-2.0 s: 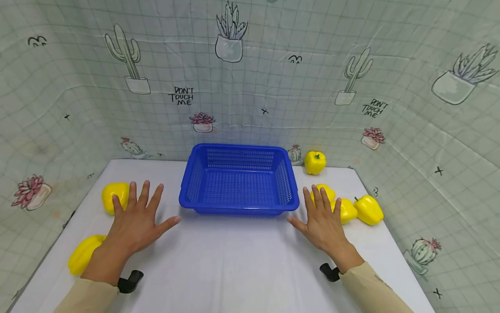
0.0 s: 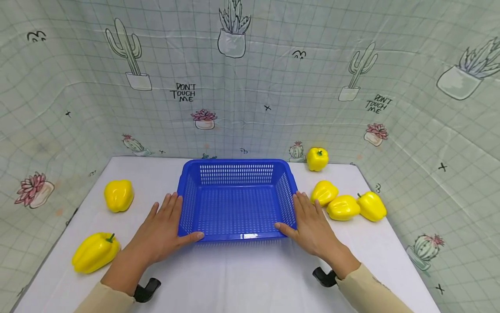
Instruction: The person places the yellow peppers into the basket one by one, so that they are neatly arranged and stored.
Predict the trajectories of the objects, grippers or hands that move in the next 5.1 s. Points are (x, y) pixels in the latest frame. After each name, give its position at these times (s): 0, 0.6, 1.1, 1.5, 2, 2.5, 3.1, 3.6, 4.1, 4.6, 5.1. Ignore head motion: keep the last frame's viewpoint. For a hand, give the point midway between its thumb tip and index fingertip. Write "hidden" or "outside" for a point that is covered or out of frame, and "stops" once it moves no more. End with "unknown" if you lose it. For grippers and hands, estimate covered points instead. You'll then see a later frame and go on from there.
yellow bell pepper: (324, 193) (324, 193) (324, 193) (324, 193) (323, 192) (324, 192) (319, 192) (318, 187) (309, 177) (287, 166) (254, 170)
right hand: (286, 208) (288, 214) (306, 199) (325, 191) (320, 192) (321, 192) (317, 193) (316, 189) (310, 179) (289, 167) (254, 171)

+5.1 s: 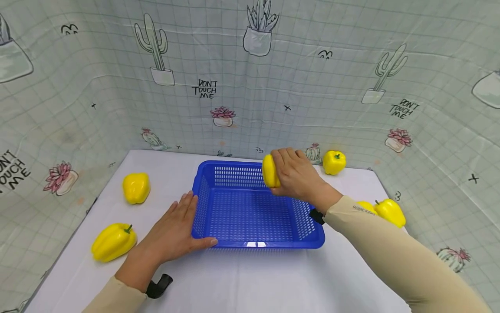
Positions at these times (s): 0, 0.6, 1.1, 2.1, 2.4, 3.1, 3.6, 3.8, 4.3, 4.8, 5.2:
yellow bell pepper: (273, 170) (239, 183) (230, 191) stops
right hand: (272, 171) (239, 184) (230, 191) (227, 193) (227, 193) (227, 193) (235, 188) (242, 188) (296, 172) (353, 197) (358, 211)

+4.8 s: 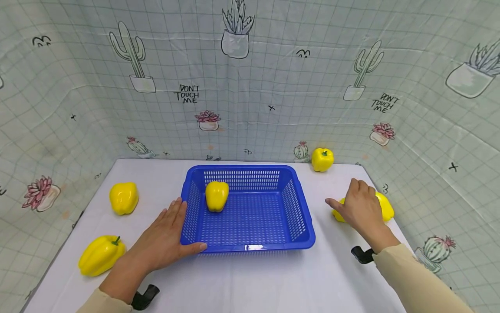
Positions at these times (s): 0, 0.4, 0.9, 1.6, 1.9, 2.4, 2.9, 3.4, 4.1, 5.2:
yellow bell pepper: (344, 210) (346, 207) (341, 207) (336, 208) (334, 205) (327, 197) (322, 190) (309, 180) (272, 167) (243, 195)
right hand: (340, 192) (346, 207) (341, 207) (334, 209) (332, 205) (326, 197) (322, 191) (309, 181) (273, 169) (243, 195)

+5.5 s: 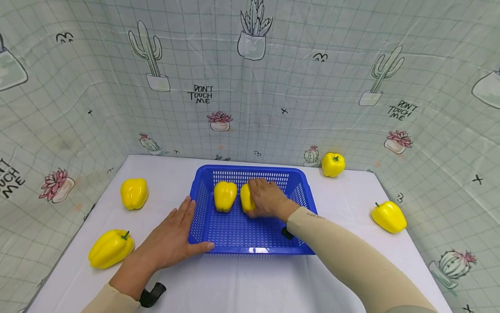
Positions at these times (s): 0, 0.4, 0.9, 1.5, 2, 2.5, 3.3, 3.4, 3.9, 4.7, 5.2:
yellow bell pepper: (389, 217) (389, 217) (389, 217) (389, 217) (389, 217) (389, 217) (389, 217) (389, 217) (392, 217) (381, 213) (368, 207)
right hand: (251, 199) (250, 199) (249, 197) (257, 189) (284, 179) (331, 182) (388, 205) (389, 208) (392, 210) (376, 213) (362, 207)

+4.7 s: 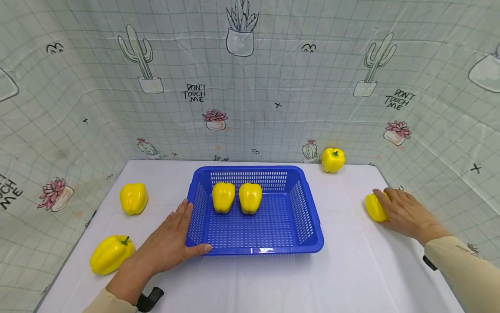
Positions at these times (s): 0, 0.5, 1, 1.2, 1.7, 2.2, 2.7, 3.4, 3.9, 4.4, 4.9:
yellow bell pepper: (377, 207) (364, 201) (349, 191) (341, 186) (311, 169) (281, 182) (279, 190) (277, 194) stops
right hand: (378, 207) (363, 202) (349, 192) (342, 187) (313, 170) (283, 183) (280, 190) (278, 194) stops

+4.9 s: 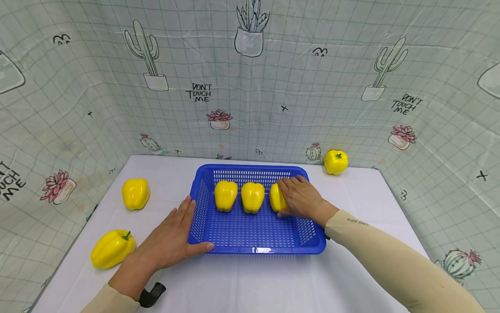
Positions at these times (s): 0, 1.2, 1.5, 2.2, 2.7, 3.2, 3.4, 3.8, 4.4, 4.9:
yellow bell pepper: (336, 162) (336, 162) (336, 162) (334, 163) (333, 161) (329, 161) (329, 161) (330, 165) (330, 177) (329, 195)
right hand: (279, 198) (287, 186) (292, 182) (334, 162) (333, 162) (330, 160) (331, 159) (332, 163) (331, 176) (329, 188)

